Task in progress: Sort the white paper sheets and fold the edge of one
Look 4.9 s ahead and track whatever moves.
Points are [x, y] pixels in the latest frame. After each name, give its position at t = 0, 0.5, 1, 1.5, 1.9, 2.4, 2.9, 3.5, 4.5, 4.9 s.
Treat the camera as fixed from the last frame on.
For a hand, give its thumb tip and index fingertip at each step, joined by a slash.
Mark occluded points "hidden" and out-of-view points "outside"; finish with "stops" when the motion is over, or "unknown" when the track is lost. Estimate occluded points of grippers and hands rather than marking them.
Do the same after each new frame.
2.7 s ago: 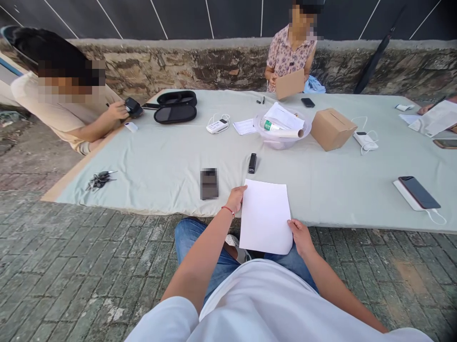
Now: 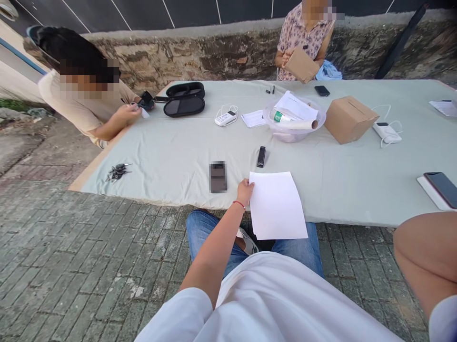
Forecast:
stack of white paper sheets: [277, 205] [277, 205] [276, 203] [281, 203] [285, 208] [289, 208] [284, 210] [290, 207] [284, 192] [283, 168]
left hand: [255, 183]/[253, 182] [255, 183]/[254, 182] [256, 180]/[253, 181] [261, 177]/[258, 178] [264, 202]/[263, 202] [262, 202]/[262, 202] [261, 200]/[261, 201] [261, 198]/[259, 202] [261, 198]/[264, 194] [263, 181]/[261, 167]

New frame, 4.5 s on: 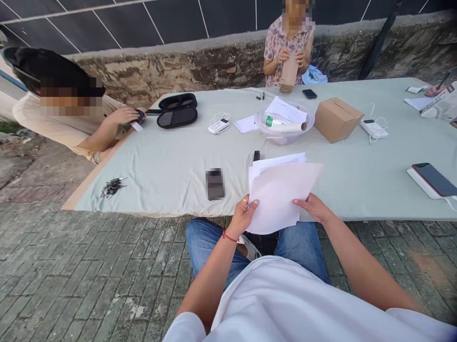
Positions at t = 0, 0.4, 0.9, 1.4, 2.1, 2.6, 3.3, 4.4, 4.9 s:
stack of white paper sheets: [280, 194] [277, 170] [278, 179] [272, 189] [283, 210] [289, 210] [290, 212] stops
left hand: [257, 201]/[260, 198] [258, 184]/[256, 171] [261, 189]/[260, 177] [257, 187]/[259, 187] [263, 192]/[266, 191] [270, 189]/[271, 190] [271, 187]/[271, 190] [261, 186]/[265, 187] [259, 185]/[265, 185]
right hand: [294, 199]/[291, 189] [293, 180]/[291, 168] [289, 183]/[286, 173] [291, 194]/[287, 195] [304, 210]/[297, 208] [305, 183]/[299, 179] [264, 182]/[258, 182] [269, 179]/[266, 182] [263, 183]/[256, 182]

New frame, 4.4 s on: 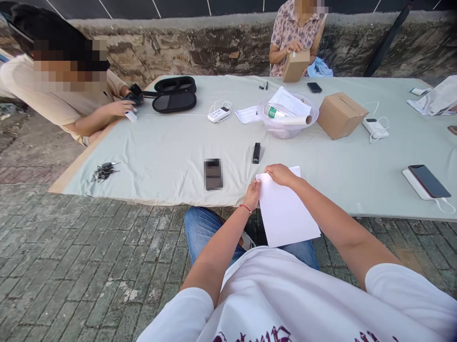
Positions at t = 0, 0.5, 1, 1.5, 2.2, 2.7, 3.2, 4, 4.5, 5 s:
right hand: [269, 172]/[266, 175] [263, 176]/[256, 175] [260, 180]/[259, 184] [261, 179]/[253, 178] [263, 179]/[250, 178] [270, 171]/[262, 168] [282, 174]/[280, 178] [294, 174]/[288, 169] [294, 174]/[290, 174] [294, 173]/[289, 174]

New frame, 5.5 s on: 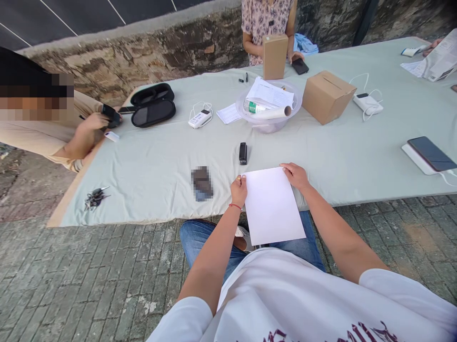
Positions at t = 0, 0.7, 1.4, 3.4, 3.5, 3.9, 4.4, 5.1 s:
stack of white paper sheets: [273, 205] [273, 205] [265, 201] [263, 204] [264, 205] [263, 205] stops
right hand: [286, 169]/[280, 166] [287, 169]/[284, 170] [287, 166]/[287, 168] [241, 166]/[239, 168] [244, 166]/[239, 168] [240, 172]/[243, 175] [241, 170]/[242, 174] [236, 170]/[238, 172]

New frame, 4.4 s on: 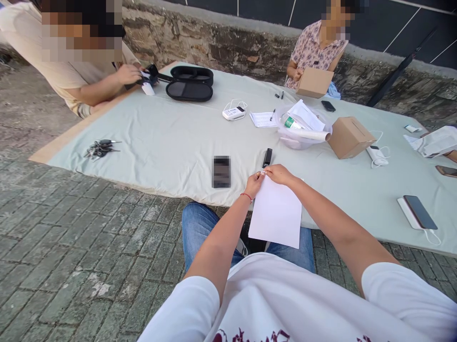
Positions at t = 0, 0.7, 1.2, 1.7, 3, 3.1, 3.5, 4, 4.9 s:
stack of white paper sheets: [276, 210] [275, 210] [274, 210] [275, 208] [277, 209] [277, 209] [278, 207] [278, 208] [283, 196]
right hand: [265, 172]/[264, 176] [261, 171]/[262, 173] [262, 173]/[263, 173] [280, 175]/[281, 178] [300, 183]/[295, 183] [301, 183]/[296, 184] [300, 181]/[298, 185] [300, 180]/[295, 181] [305, 184]/[298, 188]

